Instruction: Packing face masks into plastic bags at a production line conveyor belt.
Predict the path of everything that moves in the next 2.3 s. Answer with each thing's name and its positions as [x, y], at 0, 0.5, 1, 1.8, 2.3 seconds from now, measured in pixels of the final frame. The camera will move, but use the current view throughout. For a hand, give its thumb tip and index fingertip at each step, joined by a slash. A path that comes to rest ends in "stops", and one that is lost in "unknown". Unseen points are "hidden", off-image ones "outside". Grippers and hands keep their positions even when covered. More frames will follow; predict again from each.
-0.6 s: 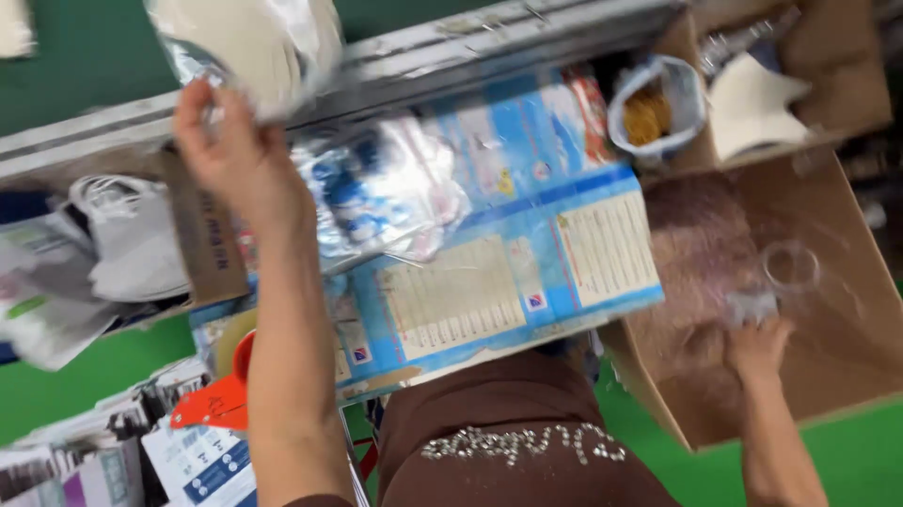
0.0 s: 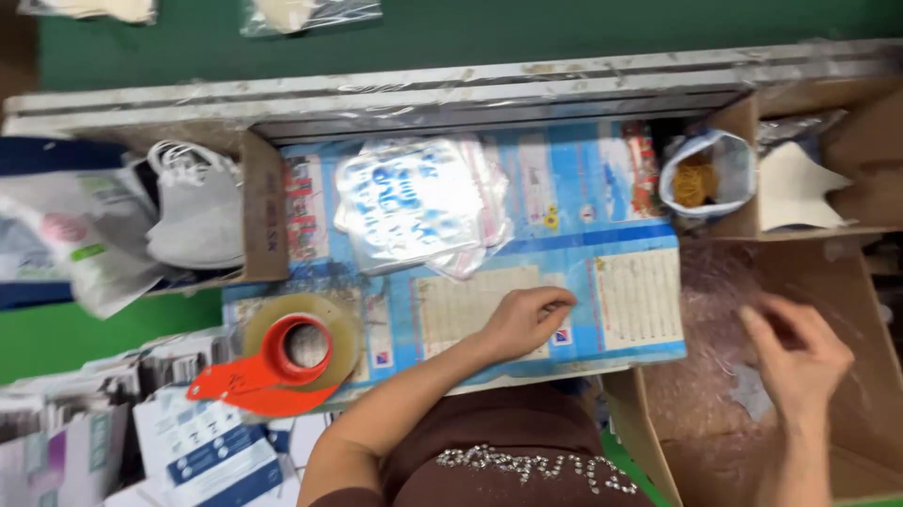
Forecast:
stack of cream masks with white ear loops: hidden outside outside outside [481, 283]
left hand: [565, 307]/[571, 298] [564, 303]/[566, 295] [564, 302]/[567, 296] [550, 298]/[550, 272] [477, 301]/[469, 268]
right hand: [763, 315]/[770, 296] [517, 58]/outside [503, 32]/outside outside [519, 320]/[522, 243]

